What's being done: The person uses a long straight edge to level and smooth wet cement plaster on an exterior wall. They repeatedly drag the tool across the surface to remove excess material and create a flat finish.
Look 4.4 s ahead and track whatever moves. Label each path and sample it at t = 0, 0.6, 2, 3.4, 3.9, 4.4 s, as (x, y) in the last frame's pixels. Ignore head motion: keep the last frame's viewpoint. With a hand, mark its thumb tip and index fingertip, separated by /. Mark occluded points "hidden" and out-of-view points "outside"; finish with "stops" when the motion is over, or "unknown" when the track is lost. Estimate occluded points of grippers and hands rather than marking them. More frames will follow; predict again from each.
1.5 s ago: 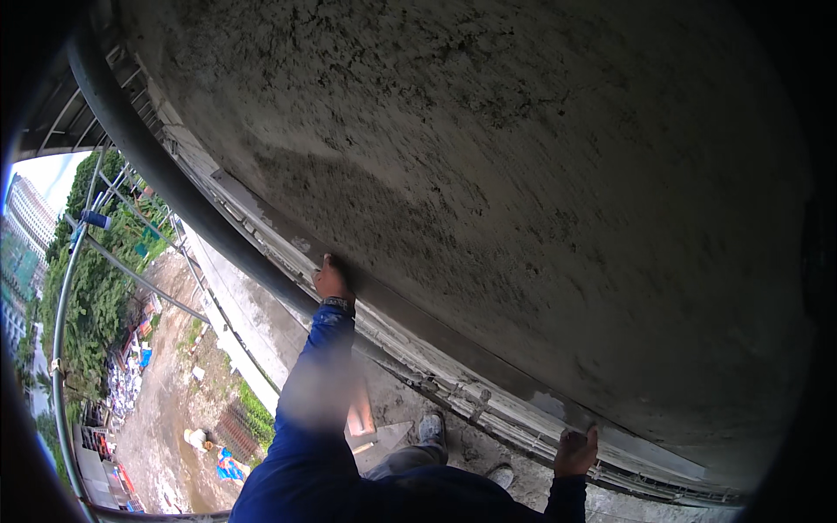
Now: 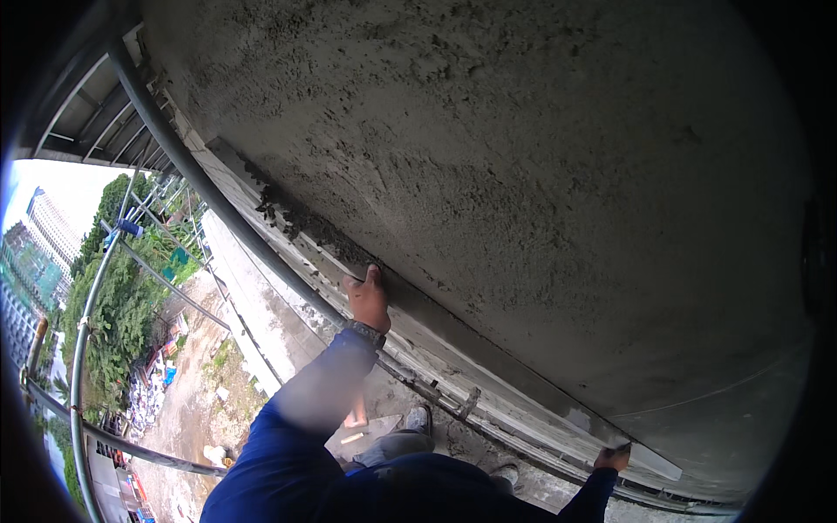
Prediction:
long metal straight edge: (451, 337) (374, 302) (500, 323) (484, 435) hidden hidden
left hand: (372, 268)/(359, 273) (298, 234)/(302, 243) (420, 296)/(412, 281) (398, 444)/(402, 446) (367, 445)/(365, 440) (371, 463)/(370, 462)
right hand: (610, 445)/(623, 439) (540, 408)/(533, 401) (674, 458)/(673, 449) unknown

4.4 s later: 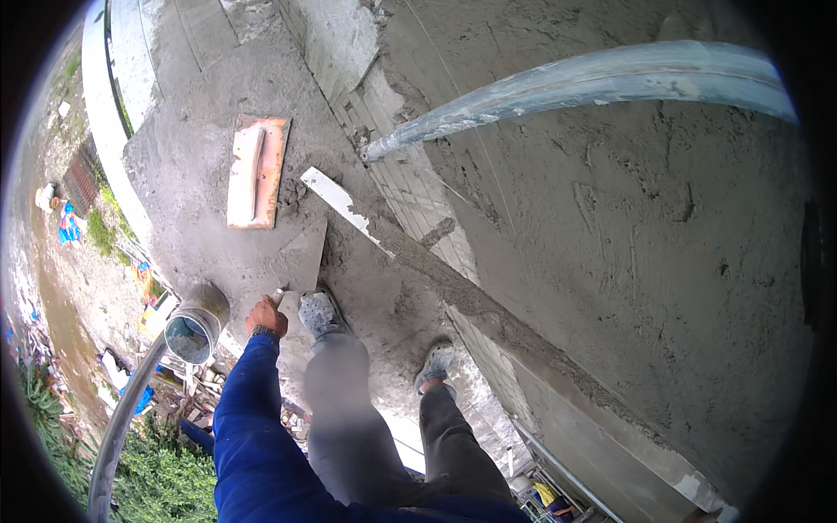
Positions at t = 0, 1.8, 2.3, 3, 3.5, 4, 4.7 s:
long metal straight edge: hidden (491, 328) (490, 336) (573, 442) (599, 441) (661, 410) (787, 372)
pointed trowel with wooden handle: (299, 267) (291, 242) (278, 236) (250, 258) stops
left hand: (271, 310)/(266, 303) (280, 283)/(275, 269) (281, 298)/(275, 285) (477, 332)/(477, 336) (583, 373)/(575, 365) (714, 333)/(700, 309) unknown

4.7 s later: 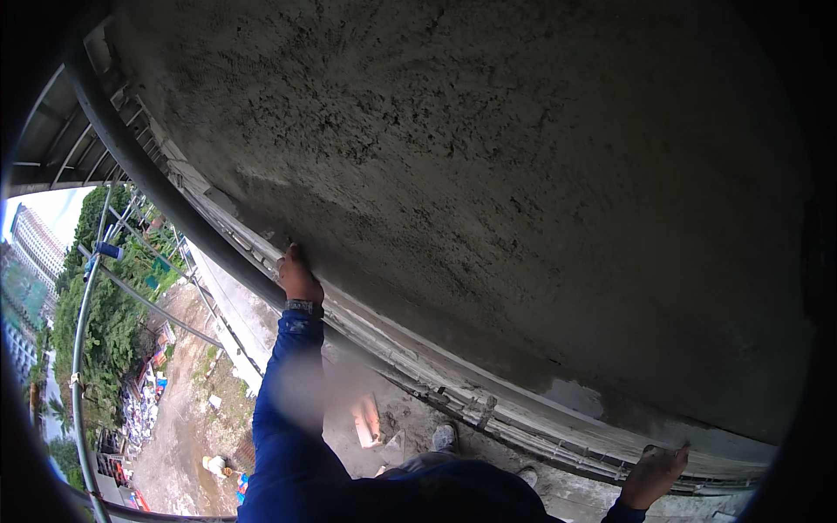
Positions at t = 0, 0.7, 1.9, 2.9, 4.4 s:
long metal straight edge: (438, 340) (475, 343) (731, 361) (679, 284) (767, 417)
left hand: (303, 247)/(300, 243) (301, 249)/(307, 243) (400, 311)/(396, 305) (381, 320)/(384, 319) (368, 346)/(374, 346)

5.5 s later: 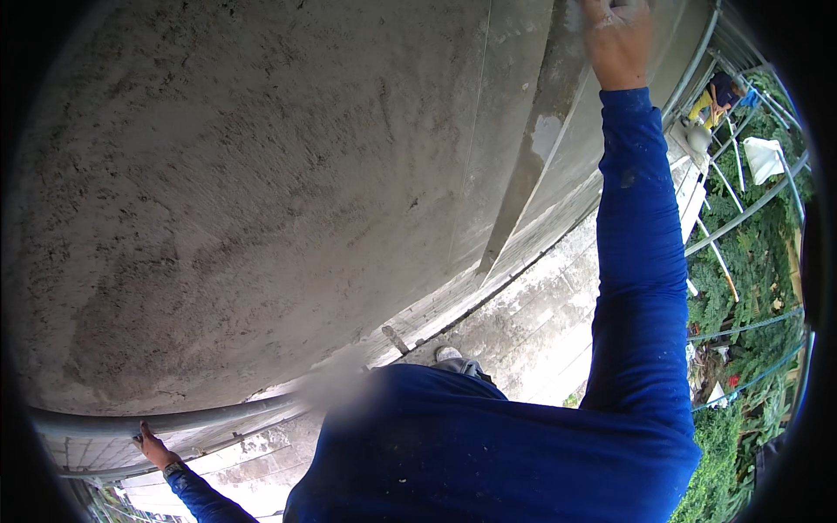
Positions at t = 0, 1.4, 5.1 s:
long metal straight edge: (569, 39) (467, 26) outside
left hand: (143, 418)/(133, 423) (91, 401)/(98, 420) (88, 404)/(97, 412)
right hand: outside (452, 31)/(481, 29) outside

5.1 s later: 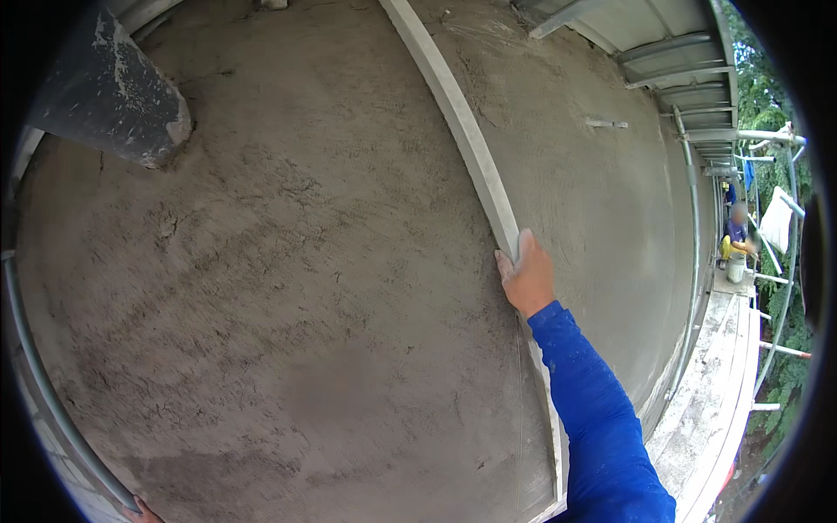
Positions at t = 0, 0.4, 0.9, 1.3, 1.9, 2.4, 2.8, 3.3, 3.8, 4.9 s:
long metal straight edge: (513, 255) (515, 270) (500, 314) (516, 199) (518, 238) (490, 314) (479, 293) (514, 243) (540, 230) (539, 218)
left hand: (135, 493)/(135, 502) (129, 492)/(118, 496) (133, 495)/(123, 500) (138, 492)/(128, 497) (136, 492)/(125, 500) (137, 492)/(117, 492) (457, 341)/(485, 290) (540, 279)/(545, 256) (557, 237)/(560, 214) (559, 231)/(561, 206)
right hand: (502, 263)/(521, 258) (507, 279)/(525, 274) (496, 323)/(514, 311) (507, 212)/(527, 210) (505, 246)/(523, 244) (483, 327)/(500, 320) (491, 328)/(501, 309) (556, 318)/(564, 302) (577, 334)/(585, 323) (579, 332)/(588, 321)

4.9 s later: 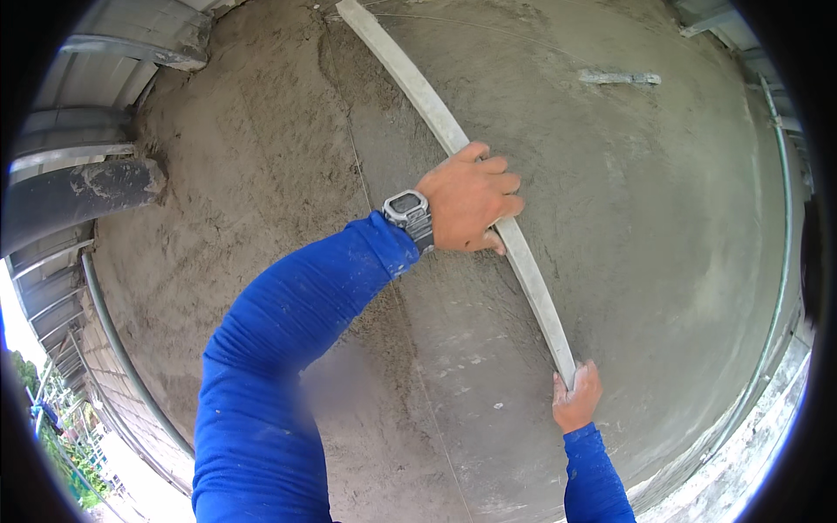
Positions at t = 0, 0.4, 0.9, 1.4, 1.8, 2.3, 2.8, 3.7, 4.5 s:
long metal straight edge: (504, 222) (470, 225) (466, 210) (473, 245) (455, 262) (457, 164) (449, 234) (430, 232) (439, 276)
left hand: (497, 249)/(504, 212) (459, 247)/(466, 209) (457, 233)/(455, 193) (465, 266)/(466, 228) (449, 281)/(445, 250) (439, 173)/(429, 133) (445, 248)/(435, 211) (417, 240)/(403, 202) (429, 279)/(415, 252)
right hand: (559, 379)/(576, 369) (541, 376)/(555, 363) (544, 366)/(557, 352) (545, 383)/(558, 371) (540, 392)/(553, 377) (554, 319)/(570, 301) (561, 364)/(576, 350) (583, 380)/(599, 368) (587, 403)/(598, 390)

